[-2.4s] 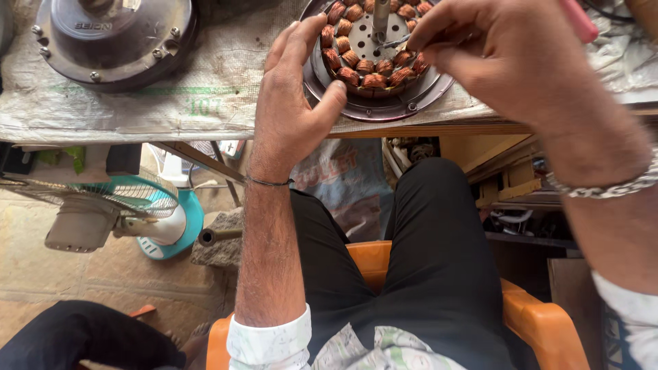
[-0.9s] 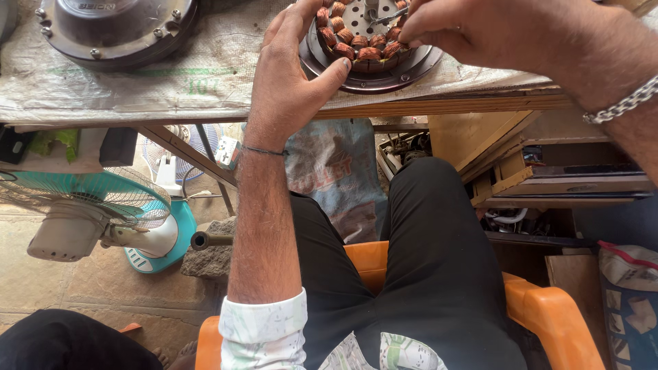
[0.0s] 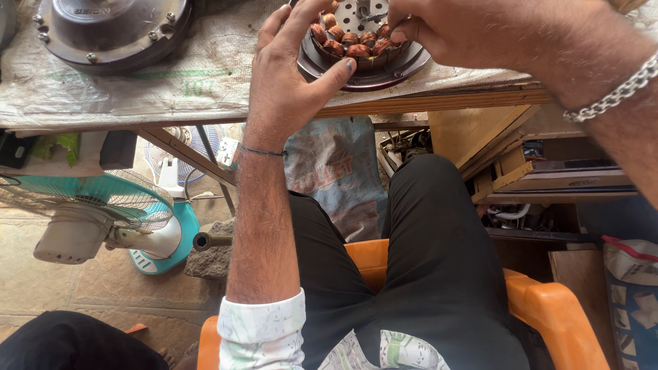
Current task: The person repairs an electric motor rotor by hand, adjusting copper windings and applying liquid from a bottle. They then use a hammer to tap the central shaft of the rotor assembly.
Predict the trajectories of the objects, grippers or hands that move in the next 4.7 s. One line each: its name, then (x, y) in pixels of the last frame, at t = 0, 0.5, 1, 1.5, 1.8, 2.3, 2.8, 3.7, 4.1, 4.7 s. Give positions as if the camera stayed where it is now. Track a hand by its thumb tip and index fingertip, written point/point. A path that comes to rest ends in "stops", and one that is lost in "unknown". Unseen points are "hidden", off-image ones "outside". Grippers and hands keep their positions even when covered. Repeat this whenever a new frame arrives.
copper-wound motor rotor assembly: (361, 21) (362, 24) (370, 27) (371, 27) (373, 27) (369, 34) (366, 36) (364, 34) (367, 35) (361, 36)
left hand: (348, 68)/(327, 2) (374, 55)/(368, 48) (380, 46)/(376, 44) (384, 45)/(381, 35) (385, 51)/(380, 39) (370, 34)/(360, 17) (330, 21)/(305, 11) (330, 31)/(298, 10) (333, 36)/(301, 14) (325, 35)/(299, 10)
right hand: (413, 30)/(421, 11) (396, 46)/(404, 29) (402, 43)/(399, 36) (396, 45)/(399, 46) (397, 47)/(396, 46) (406, 43)/(405, 42) (417, 38)/(420, 30) (412, 48)/(410, 40) (414, 50)/(404, 41) (401, 44)/(403, 39)

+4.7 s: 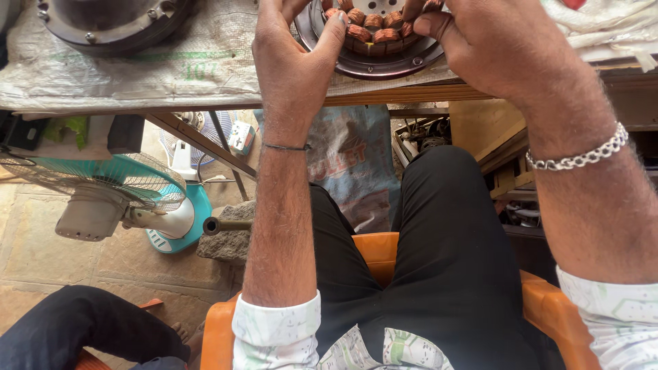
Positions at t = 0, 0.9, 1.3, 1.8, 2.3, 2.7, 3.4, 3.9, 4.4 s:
left hand: (338, 16)/outside (336, 12)/outside (305, 32)/outside (316, 36)/outside (316, 36)/outside (317, 40)/outside (322, 32)/outside (366, 27)/outside (344, 19)/outside
right hand: (422, 24)/(424, 19) (439, 0)/(432, 0) outside/(462, 3) (434, 1)/(442, 10) (403, 24)/(413, 21) (420, 13)/(420, 15) (407, 28)/(409, 21) outside outside

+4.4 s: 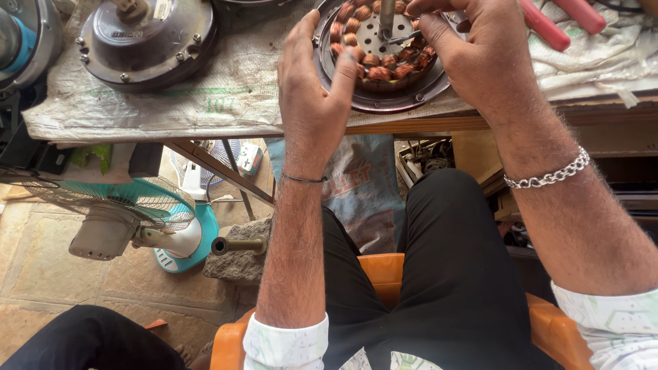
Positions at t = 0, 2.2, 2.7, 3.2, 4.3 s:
copper-wound motor rotor assembly: (385, 43) (385, 23) (390, 23) (383, 32) (388, 30)
left hand: (352, 51)/(311, 15) (408, 70)/(340, 6) (411, 73)/(343, 7) (408, 83)/(338, 14) (417, 103)/(350, 22)

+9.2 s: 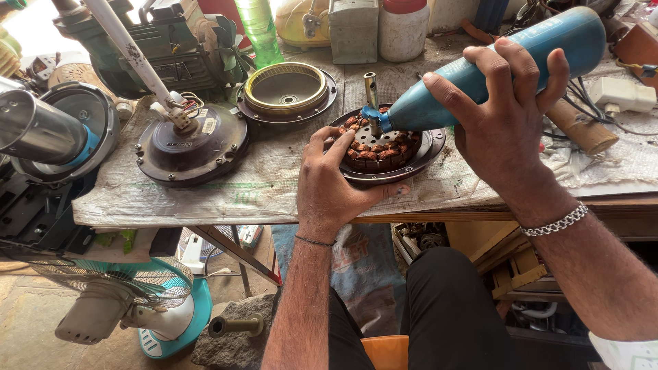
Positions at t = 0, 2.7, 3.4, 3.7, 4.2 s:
blue plastic oil bottle: (493, 71) (462, 8) stops
left hand: (405, 189)/(355, 134) (405, 203)/(353, 127) (405, 208)/(352, 129) stops
right hand: (461, 106)/(434, 92) outside (458, 99)/(455, 87) (438, 111)/(434, 94) (414, 122)/(404, 105)

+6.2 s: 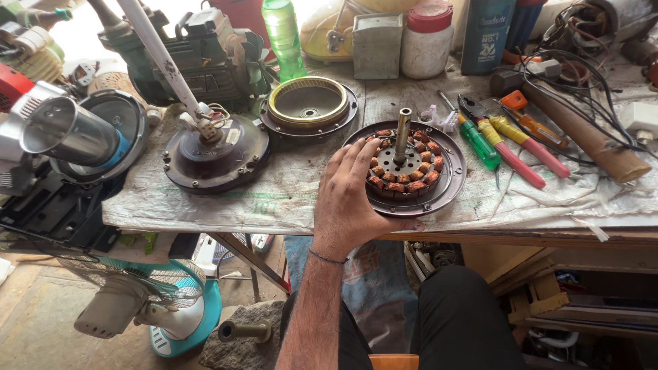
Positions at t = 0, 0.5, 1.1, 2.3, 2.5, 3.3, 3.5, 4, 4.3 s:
left hand: (418, 228)/(374, 140) (417, 228)/(373, 140) (418, 228)/(374, 141) (421, 227)/(377, 136) (418, 223)/(369, 129) (416, 223)/(366, 128) (418, 220)/(361, 126) stops
right hand: (507, 61)/(512, 41) (485, 64)/(488, 44) (496, 72)/(495, 48) (548, 101)/(535, 62) (420, 135)/(406, 104) (393, 128)/(386, 106) (396, 132)/(401, 102) (399, 130)/(387, 115) (399, 133)/(394, 108)

